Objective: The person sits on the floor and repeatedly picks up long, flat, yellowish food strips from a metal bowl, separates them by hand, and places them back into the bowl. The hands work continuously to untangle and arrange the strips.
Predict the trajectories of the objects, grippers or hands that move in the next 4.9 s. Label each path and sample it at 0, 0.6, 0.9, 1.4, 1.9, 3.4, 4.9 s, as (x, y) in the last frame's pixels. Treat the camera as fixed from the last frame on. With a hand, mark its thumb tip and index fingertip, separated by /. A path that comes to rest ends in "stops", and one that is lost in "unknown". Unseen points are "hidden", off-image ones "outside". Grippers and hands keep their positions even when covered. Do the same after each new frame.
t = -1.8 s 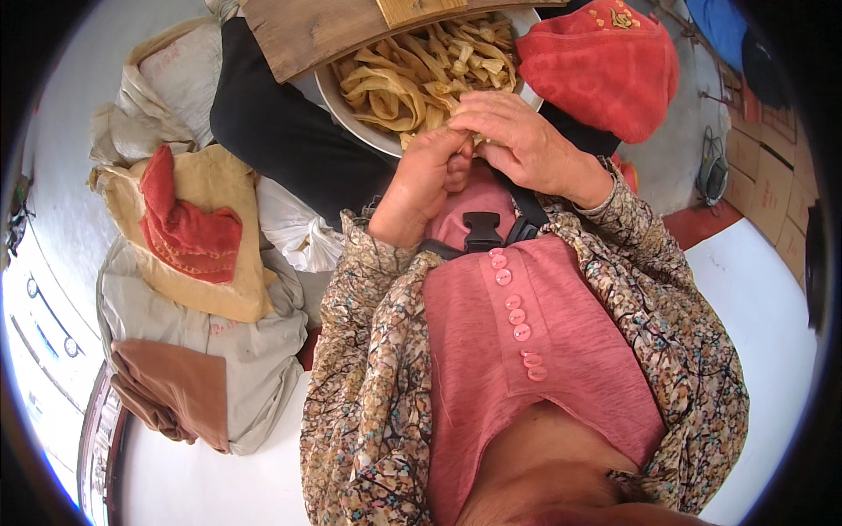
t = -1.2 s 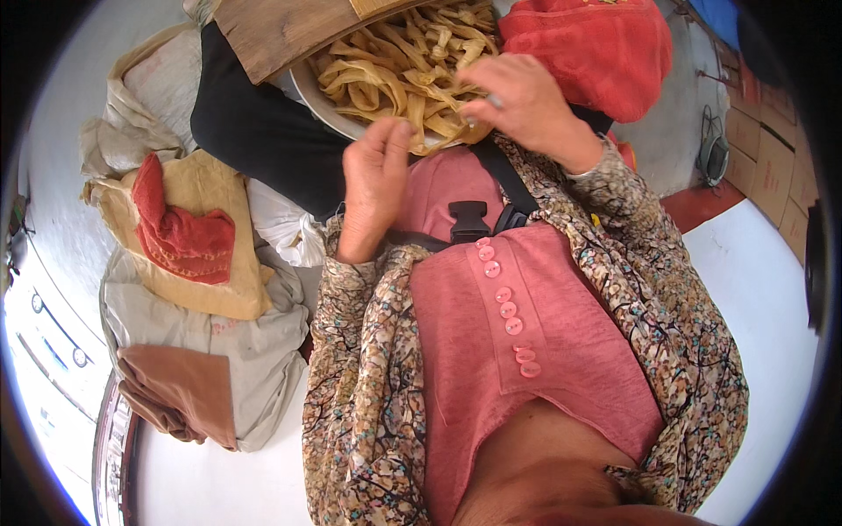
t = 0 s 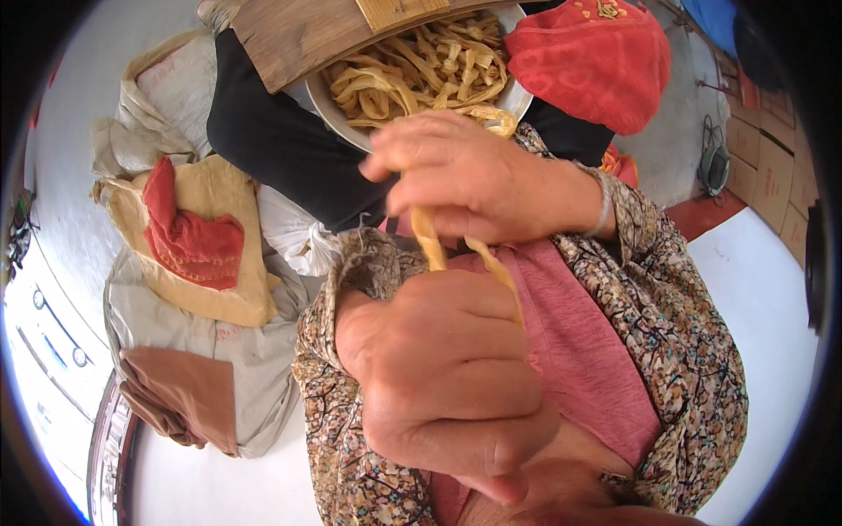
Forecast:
long flat yellowish food strip: (428, 237) (498, 175) (454, 134) (453, 48) (455, 79) (450, 91) outside
left hand: (514, 492)/(540, 406) (481, 193)/(488, 172) (445, 111)/(431, 121) (468, 69)/(466, 50) (435, 104)/(434, 83) (422, 109)/(420, 101) (343, 5)/(337, 3)
right hand: (420, 207)/(400, 186) (493, 208)/(488, 154) (472, 119)/(472, 121) (438, 49)/(416, 36) (445, 82)/(432, 83) (469, 94)/(474, 79) outside

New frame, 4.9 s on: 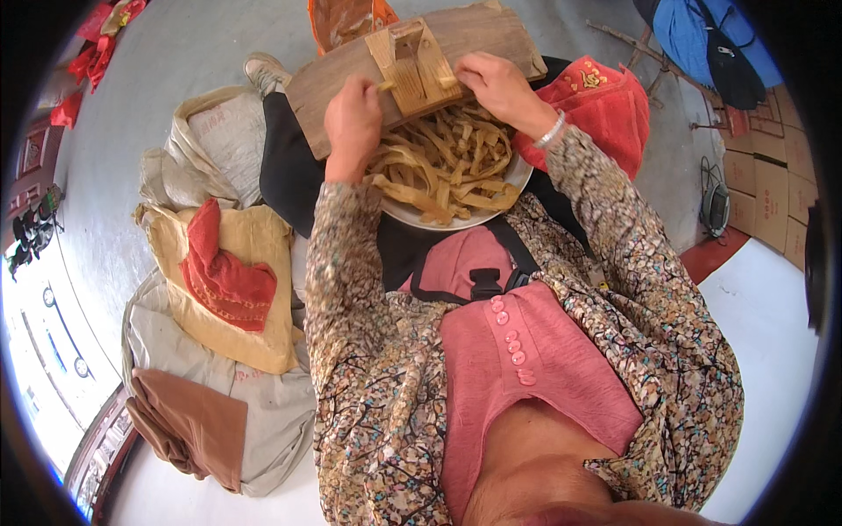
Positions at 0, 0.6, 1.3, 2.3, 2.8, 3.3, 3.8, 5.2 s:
long flat yellowish food strip: (418, 84) (434, 133) (457, 126) (452, 155) (457, 169) (466, 180) (474, 183) (452, 180)
left hand: (373, 88)/(368, 85) (400, 145)/(412, 124) (463, 154)/(463, 148) (452, 161)/(448, 158) (452, 189)/(460, 191) (446, 193)/(444, 193) (464, 194)/(463, 199) (454, 120)/(467, 137)
right hand: (462, 81)/(458, 75) (456, 124)/(471, 115) (450, 128)/(438, 114) (457, 166)/(449, 165) (465, 127)/(448, 122) (490, 184)/(499, 178) (492, 188)/(496, 174) (437, 104)/(447, 94)

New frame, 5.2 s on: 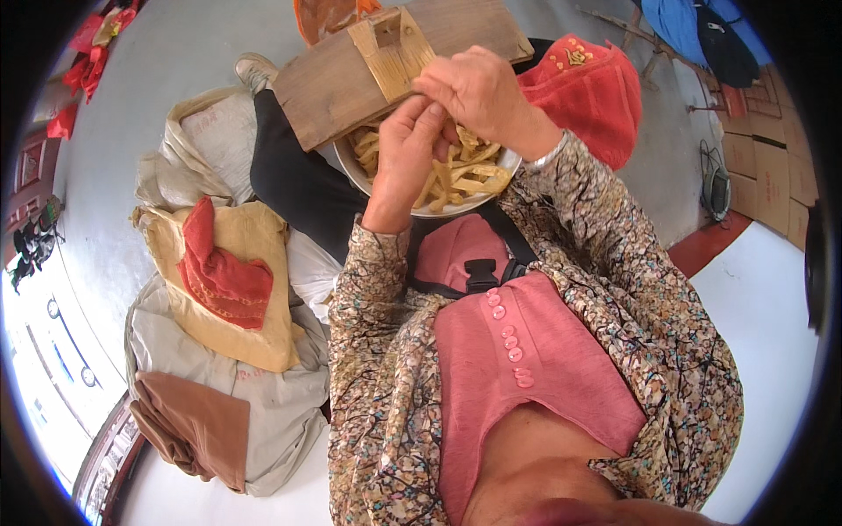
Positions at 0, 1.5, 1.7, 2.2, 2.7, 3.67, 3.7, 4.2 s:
long flat yellowish food strip: (441, 164) (447, 133) (444, 141) (463, 167) (455, 134) (442, 153) (443, 154) (447, 163)
left hand: (439, 103)/(454, 120) (449, 157)/(467, 164) (452, 162)/(467, 168) (451, 175)/(451, 164) (458, 150)/(450, 122) (439, 167)/(432, 138) (439, 168)/(432, 138) (445, 170)/(442, 168)
right hand: (422, 88)/(432, 78) (448, 126)/(423, 119) (439, 137)/(426, 124) (457, 165)/(454, 180) (454, 143)/(455, 136) (458, 151)/(465, 142) (463, 152)/(470, 143) (451, 169)/(463, 158)

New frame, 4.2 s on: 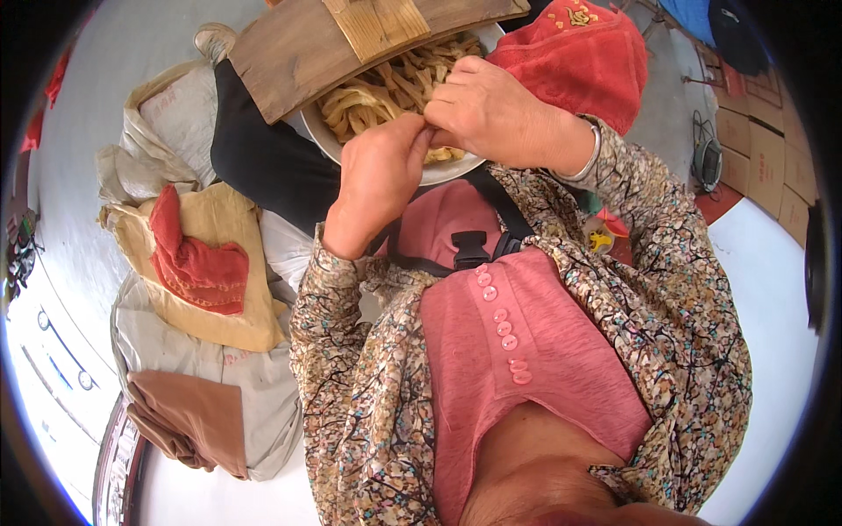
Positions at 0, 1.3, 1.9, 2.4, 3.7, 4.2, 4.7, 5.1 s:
long flat yellowish food strip: (432, 129) (374, 33) (421, 178) (473, 91) (428, 104) (439, 115) (439, 113) (420, 84)
left hand: (430, 137)/(426, 134) (327, 35)/(319, 40) (399, 89)/(405, 115) (484, 145)/(480, 106) (406, 124)/(417, 132) (415, 132)/(415, 124) (419, 134)/(412, 129) (402, 96)/(405, 92)
right hand: (436, 135)/(450, 123) (427, 21)/(421, 14) (417, 185)/(418, 194) (459, 90)/(436, 76) (440, 73)/(426, 68) (452, 125)/(473, 110) (448, 119)/(461, 98) (445, 80)/(440, 82)

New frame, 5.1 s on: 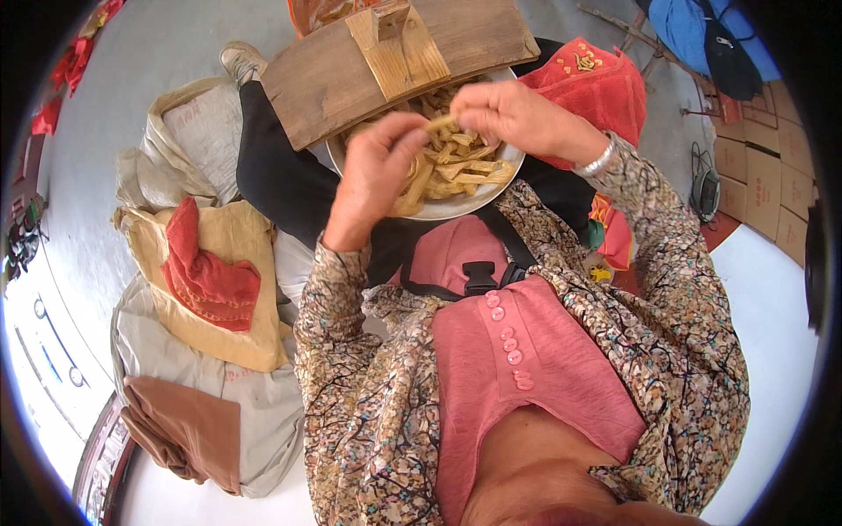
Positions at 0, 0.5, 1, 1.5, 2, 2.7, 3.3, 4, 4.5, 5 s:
long flat yellowish food strip: (439, 124) (408, 59) (403, 96) (464, 203) (481, 186) (521, 147) (317, 106) (459, 155) (477, 100) (467, 150)
left hand: (423, 134)/(425, 130) (384, 66)/(383, 63) (378, 101)/(374, 100) (452, 206)/(441, 203) (595, 278)/(570, 200) (446, 246)/(446, 233) (302, 194)/(292, 169) (433, 108)/(431, 114) (492, 122)/(494, 108) (449, 164)/(453, 143)
right hand: (462, 121)/(457, 123) (435, 45)/(431, 45) (437, 85)/(431, 70) (423, 177)/(437, 175) outside/(428, 522) (752, 98)/(712, 9) (592, 131)/(549, 139) (479, 151)/(479, 157) (472, 95)/(454, 77) (459, 146)/(445, 155)

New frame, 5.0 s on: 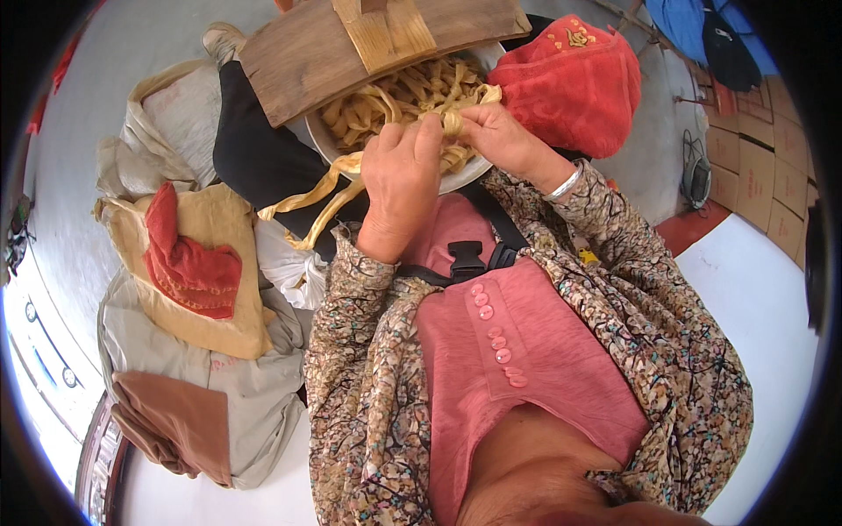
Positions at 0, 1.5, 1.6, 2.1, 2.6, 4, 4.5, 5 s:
long flat yellowish food strip: (451, 124) (433, 120) (438, 120) (453, 130) (391, 35) (429, 77) (448, 141) (425, 104)
left hand: (433, 138)/(437, 116) (422, 137)/(417, 128) (421, 142)/(417, 133) (442, 141)/(442, 141) (361, 43)/(369, 41) (441, 104)/(445, 89) (439, 155)/(437, 126) (408, 94)/(429, 98)
right hand: (443, 119)/(429, 129) (453, 129)/(448, 114) (464, 127)/(460, 116) (478, 133)/(475, 116) (422, 21)/(416, 23) (428, 76)/(416, 64) (443, 139)/(423, 147) (432, 100)/(426, 97)

